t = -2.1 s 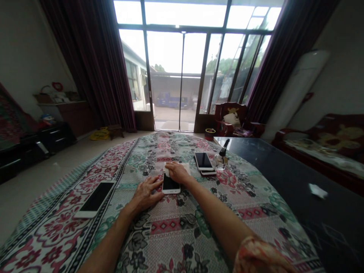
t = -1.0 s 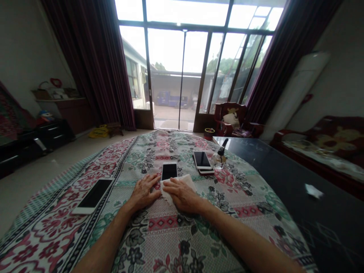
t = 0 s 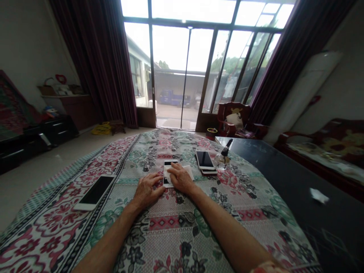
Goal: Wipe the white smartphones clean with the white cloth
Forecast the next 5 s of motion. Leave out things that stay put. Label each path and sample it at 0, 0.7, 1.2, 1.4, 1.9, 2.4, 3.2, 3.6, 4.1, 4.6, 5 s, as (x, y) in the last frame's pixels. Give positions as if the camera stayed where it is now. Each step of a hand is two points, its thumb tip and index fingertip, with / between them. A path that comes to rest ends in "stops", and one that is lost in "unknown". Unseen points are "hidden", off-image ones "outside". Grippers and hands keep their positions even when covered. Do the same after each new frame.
white cloth: (181, 174) (180, 174) (178, 163) (178, 167) (180, 183) (179, 170) (180, 171) (184, 179) (182, 176) (181, 178) (182, 175)
right hand: (172, 174)/(166, 172) (168, 176)/(162, 177) (168, 163)/(162, 165) (167, 167)/(162, 169) (172, 190)/(163, 190) (168, 171)/(163, 173) (171, 175)/(163, 175) (174, 184)/(168, 186) (171, 178)/(167, 176) (170, 182)/(165, 182) (176, 176)/(170, 176)

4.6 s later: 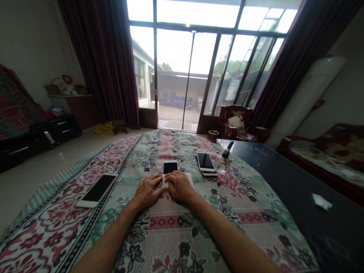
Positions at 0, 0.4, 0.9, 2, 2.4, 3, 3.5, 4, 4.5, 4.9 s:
white cloth: (181, 179) (182, 176) (181, 174) (181, 179) (188, 176) (181, 172) stops
left hand: (163, 188)/(166, 178) (163, 188)/(164, 178) (163, 188)/(164, 179) (162, 187)/(163, 184) (163, 188)/(163, 184) (163, 187)/(163, 184) (162, 186)/(163, 184) (162, 185)/(164, 183) (171, 188)/(165, 176) (177, 185)/(165, 172)
right hand: (170, 182)/(165, 182) (176, 177)/(171, 177) (177, 176)/(172, 176) (166, 185)/(163, 186) (179, 179)/(178, 181) (172, 172)/(170, 175) (175, 171)/(171, 171) (166, 174)/(162, 175) (174, 172)/(172, 175) (175, 172)/(171, 175)

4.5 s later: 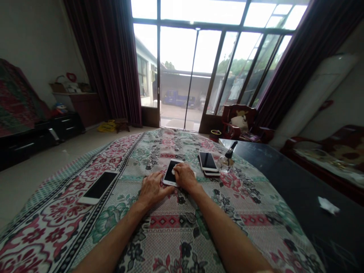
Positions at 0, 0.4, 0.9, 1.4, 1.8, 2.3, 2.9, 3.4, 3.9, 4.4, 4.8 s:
white smartphone: (173, 172) (174, 172) (164, 174) (168, 175) stops
white cloth: (183, 171) (182, 171) (178, 170) (179, 173) (183, 170) (178, 172) (182, 175) (180, 176) (183, 178) (193, 176) (178, 175)
left hand: (173, 187)/(166, 175) (178, 184)/(167, 171) (161, 186)/(156, 173) (161, 187)/(157, 174) (161, 187)/(157, 175) (161, 187)/(158, 174) (160, 187)/(158, 173) (160, 188)/(158, 173) (160, 187)/(159, 173) (160, 184)/(160, 169) (159, 183)/(159, 170)
right hand: (176, 171)/(173, 174) (176, 171)/(173, 173) (172, 171)/(167, 170) (166, 176)/(164, 179) (175, 170)/(171, 172) (164, 177)/(160, 178) (169, 179)/(164, 182) (168, 184)/(161, 186) (168, 182)/(164, 184) (183, 171)/(179, 170) (161, 181)/(157, 175)

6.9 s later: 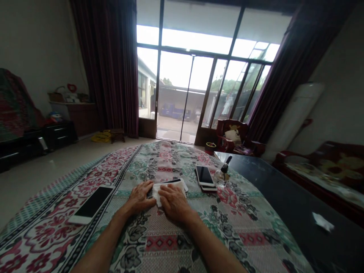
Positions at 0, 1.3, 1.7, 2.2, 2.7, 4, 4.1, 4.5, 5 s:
white cloth: (171, 190) (176, 188) (182, 185) (185, 186) (180, 187) (188, 186) (191, 186) (180, 189) (189, 185)
right hand: (162, 198)/(157, 196) (164, 193)/(161, 195) (169, 187)/(166, 186) (170, 188)/(168, 189) (167, 191)/(165, 192) (175, 185)/(173, 185) (178, 184)/(176, 184) (164, 193)/(162, 192) (178, 184)/(174, 182)

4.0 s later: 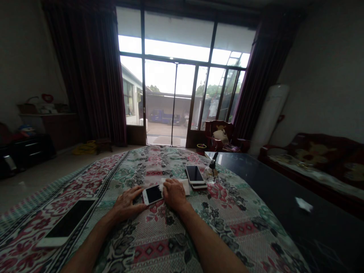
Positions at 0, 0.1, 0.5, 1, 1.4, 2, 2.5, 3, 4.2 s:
white cloth: (179, 187) (181, 186) (170, 191) (179, 186) (169, 188) (174, 187) (172, 187) (168, 187) (166, 179)
left hand: (145, 204)/(145, 189) (145, 204)/(145, 189) (145, 205)/(145, 189) (146, 204)/(147, 189) (144, 204)/(145, 189) (147, 202)/(150, 186) (157, 206)/(152, 194) (152, 203)/(150, 203) (152, 202)/(154, 203)
right hand: (165, 188)/(163, 188) (168, 185)/(166, 186) (153, 197)/(151, 196) (168, 186)/(164, 184) (155, 195)/(151, 191) (163, 189)/(160, 185) (160, 190)/(159, 187) (160, 192)/(157, 188) (159, 179)/(157, 179)

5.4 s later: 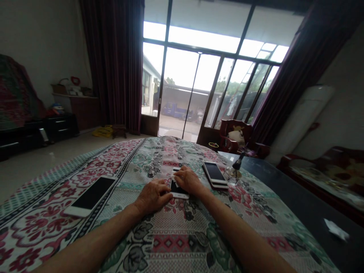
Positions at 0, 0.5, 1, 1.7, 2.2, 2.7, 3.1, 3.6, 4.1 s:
white cloth: (180, 177) (179, 168) (182, 181) (184, 170) (183, 177) (189, 170) (189, 174) (177, 171) (190, 171)
right hand: (175, 177)/(173, 178) (176, 167)/(174, 169) (180, 183)/(180, 186) (181, 169)/(179, 170) (184, 176)/(180, 177) (186, 168)/(184, 171) (185, 171)/(185, 173) (174, 172)/(170, 170) (188, 169)/(185, 170)

